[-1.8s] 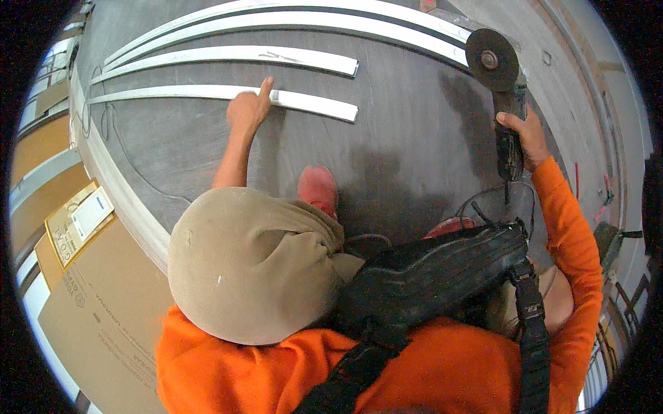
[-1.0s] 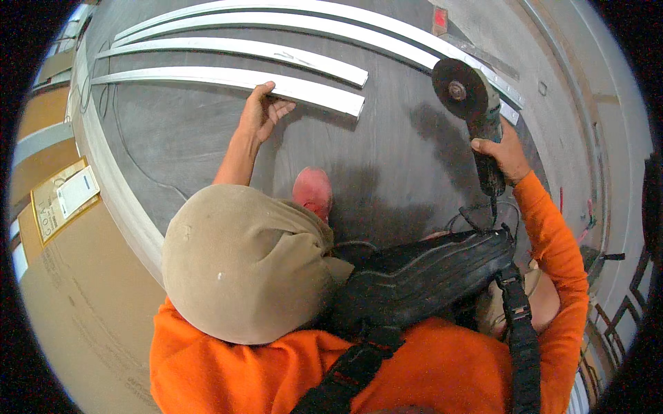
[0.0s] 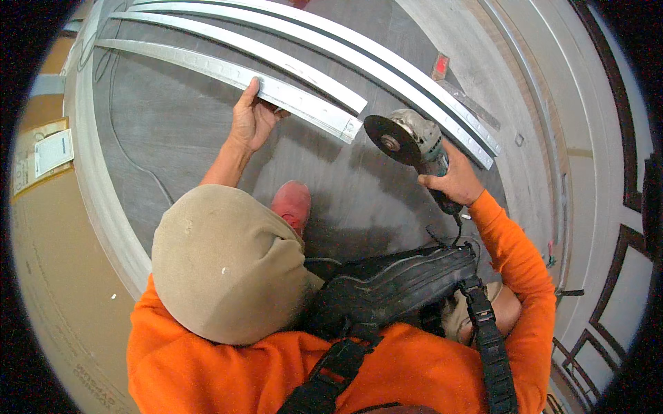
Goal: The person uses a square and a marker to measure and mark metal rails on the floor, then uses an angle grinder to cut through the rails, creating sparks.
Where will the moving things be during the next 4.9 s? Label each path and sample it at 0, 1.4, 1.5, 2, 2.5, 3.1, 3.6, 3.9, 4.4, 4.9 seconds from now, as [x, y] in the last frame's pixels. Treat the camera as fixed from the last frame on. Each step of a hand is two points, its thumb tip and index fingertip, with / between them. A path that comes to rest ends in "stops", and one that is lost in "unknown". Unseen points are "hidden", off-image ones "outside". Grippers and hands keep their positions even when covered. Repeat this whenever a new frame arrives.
angle grinder: [423, 153] [420, 150] [420, 149] [425, 150] [425, 151] [425, 150] [425, 150] [422, 149] [420, 146] [415, 141]
left hand: [253, 78]/[276, 77] [253, 83]/[272, 84] [254, 83]/[273, 85] [253, 82]/[271, 83] [252, 83]/[271, 84] [254, 85]/[271, 86] stops
right hand: [421, 179]/[428, 137] [419, 181]/[429, 138] [419, 180]/[429, 138] [425, 180]/[429, 136] [424, 179]/[430, 136] [424, 179]/[427, 133] [426, 181]/[428, 134] [423, 179]/[426, 134] [420, 177]/[423, 130] [414, 173]/[419, 124]

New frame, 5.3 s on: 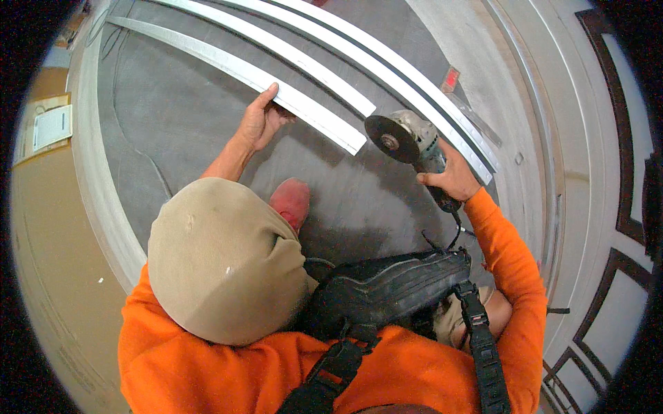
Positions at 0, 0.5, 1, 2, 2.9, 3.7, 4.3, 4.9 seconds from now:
angle grinder: [423, 150] [503, 185] [504, 215] [463, 162] [448, 176] [439, 185] [450, 183] [450, 180]
long silver metal rail: [316, 31] [316, 31] [329, 53] [255, 69] [261, 54] [260, 48] [269, 62] [286, 60]
left hand: [273, 84]/[289, 90] [322, 101]/[297, 110] [362, 78]/[372, 73] [323, 123]/[321, 128] [275, 62]/[305, 67] [270, 59]/[300, 61] [303, 83]/[305, 87] [317, 75]/[317, 80]
right hand: [421, 178]/[431, 138] [493, 192]/[496, 186] [497, 219]/[496, 216] [455, 178]/[460, 166] [440, 200]/[451, 173] [430, 212]/[440, 181] [440, 202]/[448, 181] [441, 202]/[448, 178]

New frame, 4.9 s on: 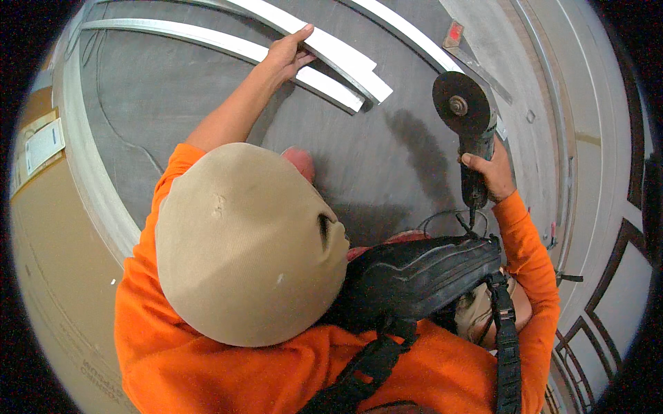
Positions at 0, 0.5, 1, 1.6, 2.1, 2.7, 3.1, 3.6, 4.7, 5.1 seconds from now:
angle grinder: [473, 132] [465, 131] [450, 130] [446, 128] [446, 127] [444, 124] [442, 121] [441, 118] [465, 126] [452, 127]
long silver metal rail: [275, 17] [270, 14] [264, 17] [260, 17] [260, 18] [258, 17] [257, 17] [258, 17] [259, 11] [252, 10]
left hand: [312, 27]/[311, 33] [294, 21]/[306, 24] [278, 19]/[297, 20] [280, 22]/[296, 23] [281, 22]/[298, 23] [280, 25]/[295, 24] [281, 25]/[296, 25] [283, 25]/[298, 25] [283, 17]/[302, 23] [263, 11]/[295, 15]
right hand: [465, 157]/[470, 130] [457, 157]/[464, 128] [445, 158]/[455, 122] [444, 156]/[451, 116] [443, 156]/[451, 117] [441, 153]/[448, 117] [440, 151]/[447, 114] [437, 146]/[450, 107] [457, 153]/[466, 124] [447, 155]/[456, 120]

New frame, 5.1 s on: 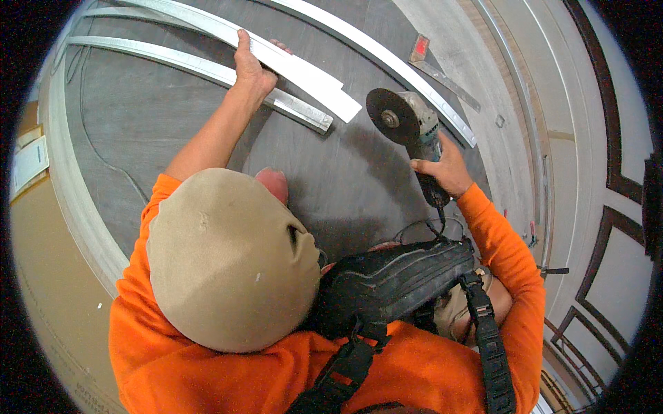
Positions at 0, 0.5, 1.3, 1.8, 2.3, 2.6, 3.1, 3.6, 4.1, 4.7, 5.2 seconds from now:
angle grinder: [417, 138] [412, 142] [412, 141] [408, 136] [407, 132] [405, 130] [405, 131] [438, 136] [440, 149] stops
long silver metal rail: [228, 33] [219, 34] [217, 35] [215, 34] [212, 32] [210, 34] [208, 33] [249, 36] [248, 29] stops
left hand: [237, 34]/[267, 38] [226, 37]/[260, 43] [228, 38]/[262, 44] [227, 40]/[264, 45] [229, 38]/[263, 42] [229, 39]/[264, 43] [229, 37]/[262, 42] [285, 38]/[285, 56] [277, 116]/[291, 96] [270, 107]/[284, 79] [274, 115]/[280, 101]
right hand: [413, 165]/[421, 131] [409, 172]/[416, 135] [408, 170]/[418, 128] [406, 167]/[414, 124] [404, 163]/[412, 121] [402, 162]/[409, 122] [404, 161]/[410, 122] [430, 159]/[439, 137] [433, 169]/[441, 146] stops

